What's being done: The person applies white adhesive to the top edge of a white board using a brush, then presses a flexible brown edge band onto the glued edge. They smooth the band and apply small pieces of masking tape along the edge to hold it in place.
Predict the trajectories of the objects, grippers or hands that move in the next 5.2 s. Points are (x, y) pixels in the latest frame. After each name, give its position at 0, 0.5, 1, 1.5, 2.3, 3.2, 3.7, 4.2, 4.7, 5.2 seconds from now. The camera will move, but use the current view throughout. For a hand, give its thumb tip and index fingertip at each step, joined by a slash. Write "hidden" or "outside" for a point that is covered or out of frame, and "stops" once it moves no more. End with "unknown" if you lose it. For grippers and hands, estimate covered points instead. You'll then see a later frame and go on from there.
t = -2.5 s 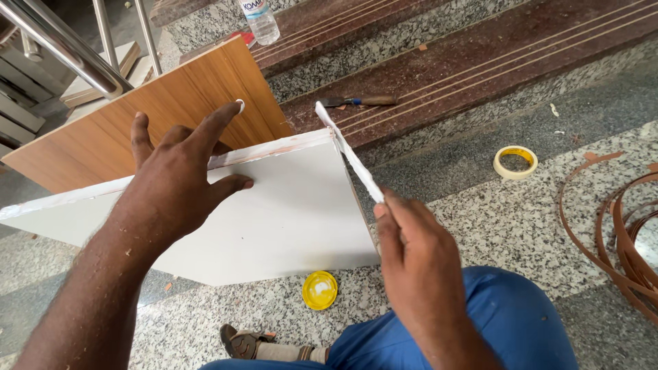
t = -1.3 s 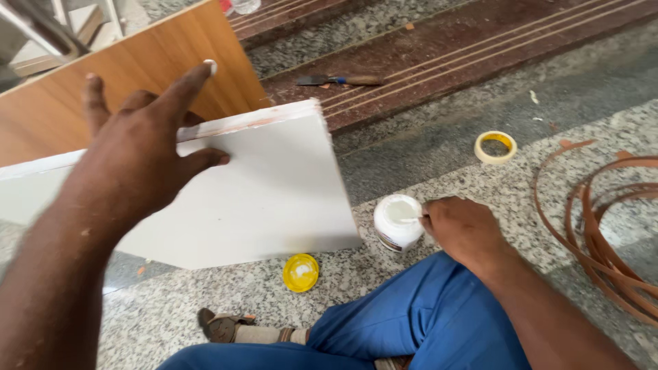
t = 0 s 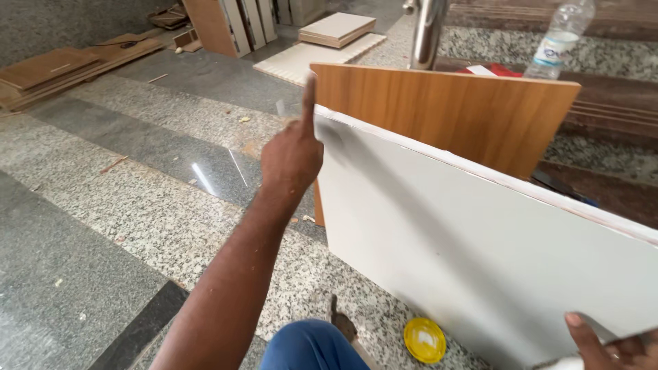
white board: (463, 247) (461, 243) (459, 239) (457, 243) (457, 246) (445, 235) (439, 218) (457, 215) (460, 211) (438, 196)
left hand: (310, 141)/(308, 79) (317, 150)/(347, 111) (299, 115)/(330, 106) (363, 182)/(374, 127) (465, 227)/(403, 168) outside (640, 361)/outside outside outside (626, 298)/outside

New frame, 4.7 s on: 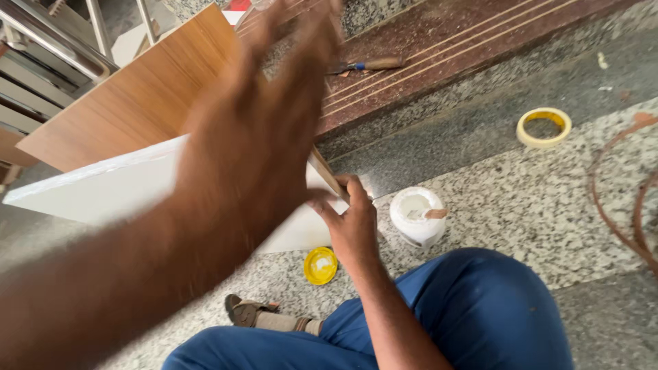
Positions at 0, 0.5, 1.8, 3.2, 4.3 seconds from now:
white board: (170, 190) (131, 197) (202, 195) (240, 196) (243, 199)
left hand: (320, 197)/(331, 45) (258, 179)/(286, 69) (314, 174)/(228, 119) (181, 193)/(152, 128) (152, 201)/(137, 187)
right hand: (307, 199)/(330, 184) (308, 197)/(330, 182) (315, 200)/(336, 182) (318, 194)/(338, 178) (324, 196)/(343, 177)

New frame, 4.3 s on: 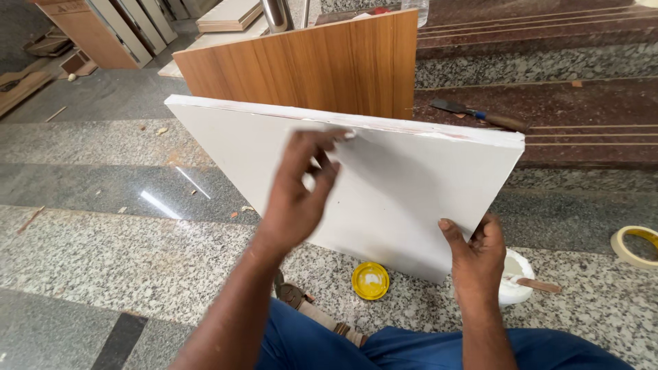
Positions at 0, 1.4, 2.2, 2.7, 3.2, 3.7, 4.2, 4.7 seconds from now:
white board: (355, 190) (347, 191) (346, 190) (357, 190) (339, 182) (342, 183) (357, 189) (362, 185)
left hand: (337, 162)/(335, 144) (298, 154)/(299, 138) (272, 162)/(252, 106) (354, 177)/(324, 103) (402, 190)/(373, 119) (437, 225)/(452, 157) (193, 156)/(189, 108) (254, 160)/(212, 105)
right hand: (443, 222)/(463, 212) (438, 221)/(457, 213) (440, 220)/(458, 211) (441, 222)/(462, 217) (447, 228)/(466, 220) (454, 225)/(468, 212) (452, 228)/(469, 219) (454, 226)/(473, 222)

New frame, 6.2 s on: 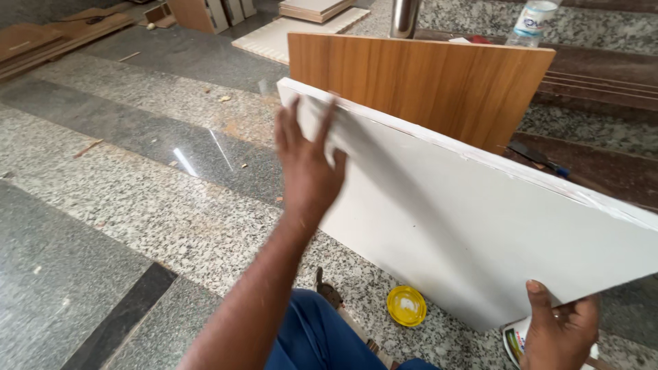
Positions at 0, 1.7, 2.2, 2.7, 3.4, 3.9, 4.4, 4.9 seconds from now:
white board: (437, 206) (413, 221) (405, 221) (397, 221) (436, 218) (430, 218) (434, 213) (433, 219)
coiled brown edge band: hidden outside outside outside (397, 4) (326, 26) (359, 50) (381, 99)
left hand: (339, 149)/(339, 98) (315, 187)/(307, 175) unknown
right hand: (531, 281)/(559, 270) (604, 314)/(619, 295) outside outside (471, 45)/(465, 3) (432, 53)/(437, 16) (476, 88)/(474, 56) (486, 136)/(483, 105)

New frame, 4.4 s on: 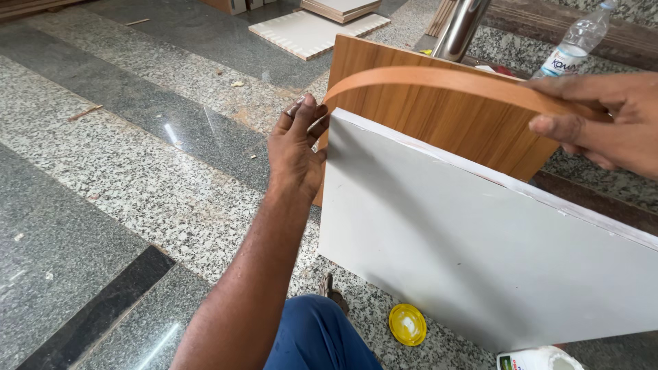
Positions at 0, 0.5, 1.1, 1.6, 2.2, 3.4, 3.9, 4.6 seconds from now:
white board: (468, 242) (467, 248) (465, 246) (470, 246) (462, 242) (450, 236) (459, 243) (438, 235)
coiled brown edge band: (473, 82) (484, 135) (474, 151) (480, 150) (618, 186) (625, 199) (598, 194) (497, 160)
left hand: (314, 103)/(311, 105) (322, 108)/(323, 101) (323, 122)/(327, 111) (326, 120)/(329, 110) (315, 121)/(325, 101) (325, 105)/(328, 100) (319, 115)/(327, 107) (334, 114)/(342, 109)
right hand: (534, 127)/(532, 95) (534, 175)/(531, 143) (528, 191)/(527, 173) (526, 196)/(522, 178) outside outside (425, 153)/(421, 120) (356, 128)/(373, 136)

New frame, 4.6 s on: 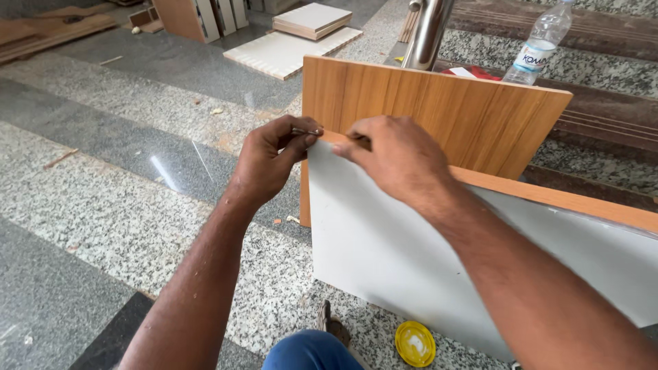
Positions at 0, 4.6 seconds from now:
right hand: (332, 151)/(352, 156) outside

